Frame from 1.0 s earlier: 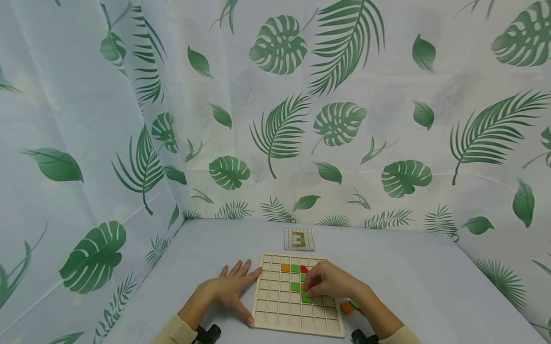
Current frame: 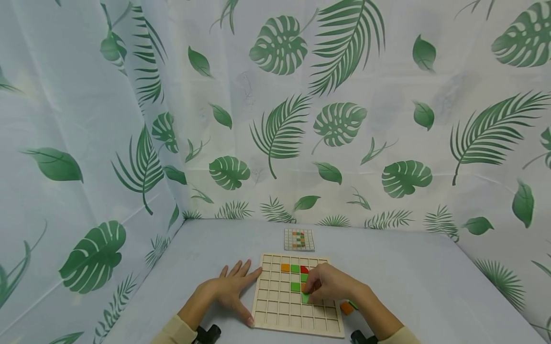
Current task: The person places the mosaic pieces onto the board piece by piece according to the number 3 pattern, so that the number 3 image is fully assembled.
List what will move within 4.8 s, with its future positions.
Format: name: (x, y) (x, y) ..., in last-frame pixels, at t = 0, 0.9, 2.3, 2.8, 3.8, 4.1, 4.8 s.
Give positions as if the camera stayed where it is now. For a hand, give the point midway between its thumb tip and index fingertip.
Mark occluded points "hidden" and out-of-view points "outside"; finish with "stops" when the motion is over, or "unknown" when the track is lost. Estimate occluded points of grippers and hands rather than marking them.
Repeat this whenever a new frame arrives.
red quarter-circle tile: (364, 311) (364, 311) (364, 311) (366, 310) (360, 297) (349, 273) (330, 263)
right hand: (315, 297) (321, 278) (367, 296) (369, 302) (364, 292) (355, 275) (340, 262)

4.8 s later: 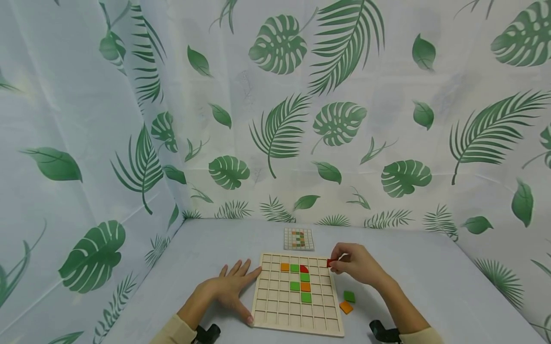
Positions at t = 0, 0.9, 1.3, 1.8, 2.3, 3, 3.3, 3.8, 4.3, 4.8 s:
red quarter-circle tile: (330, 263) (316, 273) (310, 277) (307, 289) (305, 299) (306, 307) stops
right hand: (339, 262) (323, 270) (319, 276) (315, 286) (313, 295) (314, 302) (314, 305) (314, 307) (314, 308) (316, 295)

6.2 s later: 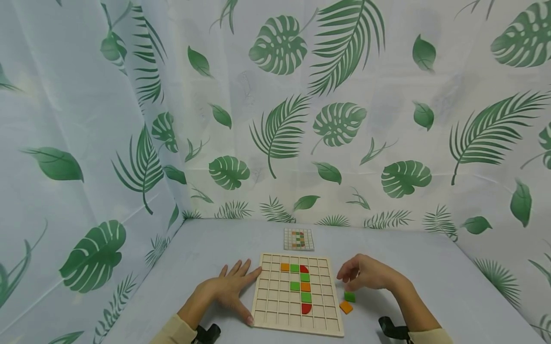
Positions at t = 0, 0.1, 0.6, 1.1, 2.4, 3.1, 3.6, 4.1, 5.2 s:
green square tile: (350, 296) (350, 296) (349, 295) (347, 294) (311, 268) (296, 287) (295, 300) (295, 304) (294, 308)
right hand: (350, 284) (352, 286) (356, 295) (356, 294) (319, 265) (305, 285) (302, 296) (302, 300) (304, 307)

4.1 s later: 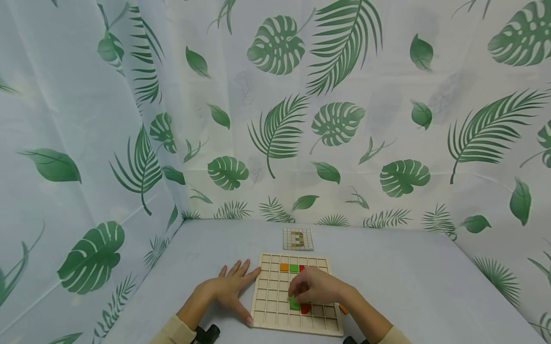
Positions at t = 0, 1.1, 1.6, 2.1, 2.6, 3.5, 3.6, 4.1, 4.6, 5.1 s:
right hand: (301, 300) (303, 307) (303, 295) (316, 278) (326, 273) (340, 284) (341, 286) (351, 300) stops

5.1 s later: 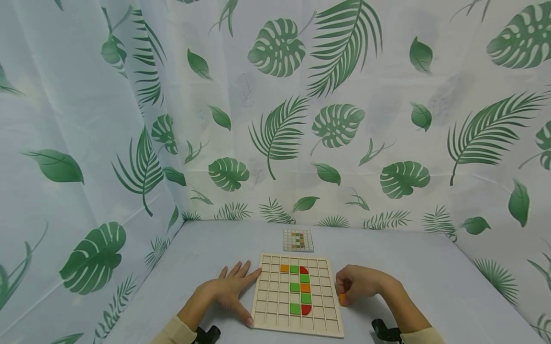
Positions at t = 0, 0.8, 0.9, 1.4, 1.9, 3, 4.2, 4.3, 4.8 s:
orange square tile: (343, 300) (326, 278) (325, 278) (312, 276) (303, 279) (286, 287) (284, 303) stops
right hand: (351, 298) (332, 274) (331, 274) (319, 274) (311, 275) (294, 282) (291, 298) stops

